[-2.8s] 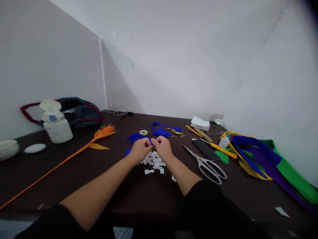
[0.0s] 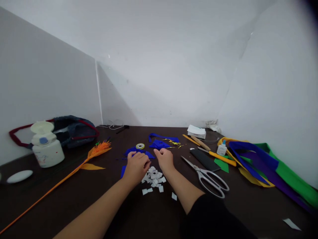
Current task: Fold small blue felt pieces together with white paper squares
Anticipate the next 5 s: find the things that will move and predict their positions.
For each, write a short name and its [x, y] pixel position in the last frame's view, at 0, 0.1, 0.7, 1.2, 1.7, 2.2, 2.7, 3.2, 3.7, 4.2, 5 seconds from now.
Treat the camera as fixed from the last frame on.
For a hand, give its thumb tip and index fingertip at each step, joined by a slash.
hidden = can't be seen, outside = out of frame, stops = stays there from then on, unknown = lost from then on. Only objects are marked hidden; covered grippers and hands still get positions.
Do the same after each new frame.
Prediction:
right hand: [156, 150]/[160, 158] [156, 150]/[160, 158] [156, 149]/[158, 158] [153, 156]/[152, 156] [153, 155]/[154, 156] [153, 154]/[154, 157] [152, 155]/[154, 159] [152, 155]/[153, 159] [154, 152]/[155, 159] [155, 152]/[153, 152] [155, 150]/[157, 160]

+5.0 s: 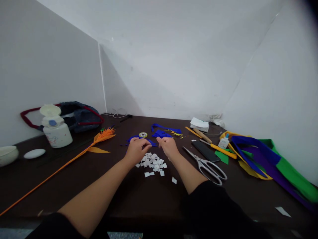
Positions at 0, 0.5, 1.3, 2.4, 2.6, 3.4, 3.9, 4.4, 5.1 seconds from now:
right hand: [158, 138]/[160, 148] [156, 143]/[156, 142] [157, 140]/[159, 146] [156, 139]/[157, 148] [155, 140]/[156, 148] [154, 144]/[153, 147] stops

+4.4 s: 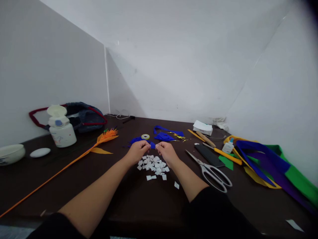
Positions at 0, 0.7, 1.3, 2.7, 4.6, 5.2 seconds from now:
left hand: [150, 146]/[149, 151] [152, 151]/[152, 145] [151, 148]/[151, 149] [149, 147]/[149, 151] [133, 155]/[131, 152] [133, 151]/[132, 149]
right hand: [156, 146]/[156, 149] [157, 146]/[157, 149] [159, 144]/[158, 148] [155, 147]/[155, 145] [125, 229]/[115, 237] [158, 150]/[158, 149]

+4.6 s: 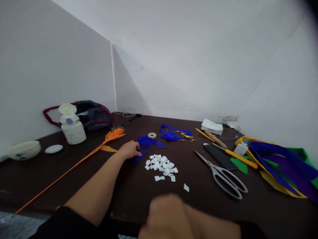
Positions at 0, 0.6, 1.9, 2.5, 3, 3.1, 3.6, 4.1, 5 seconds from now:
small white paper square: hidden hidden hidden hidden [166, 155] [168, 154] [169, 153] [167, 151] [166, 147]
left hand: [140, 154]/[139, 150] [141, 149]/[140, 148] [159, 141]/[160, 144] [157, 146]/[157, 142] [156, 147]/[156, 140] [156, 147]/[156, 142] [158, 149]/[157, 149] [165, 149]/[164, 148] [163, 146]/[162, 144]
right hand: [137, 237]/outside [166, 149]/[165, 148] [167, 148]/[164, 147] [173, 155]/[169, 153] [168, 156]/[168, 155] [170, 156]/[170, 154] [170, 153]/[170, 152] [169, 152]/[169, 150] [168, 148]/[169, 145]

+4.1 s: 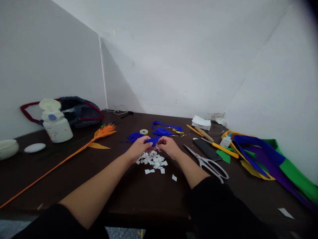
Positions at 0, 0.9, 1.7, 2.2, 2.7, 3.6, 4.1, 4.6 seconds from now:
small blue felt piece: [153, 141] [152, 137] [152, 138] [151, 138] [149, 136] stops
left hand: [155, 143]/[153, 142] [152, 141]/[152, 139] [152, 141]/[152, 138] [152, 140]/[151, 139] [150, 138]/[148, 139] [149, 139]/[147, 141] [152, 140]/[149, 143] [154, 140]/[151, 137]
right hand: [158, 146]/[159, 144] [157, 142]/[159, 139] [157, 142]/[154, 141] [165, 136]/[164, 138] [159, 142]/[159, 143] [157, 142]/[154, 139] [155, 142]/[155, 141] [155, 141]/[155, 138]

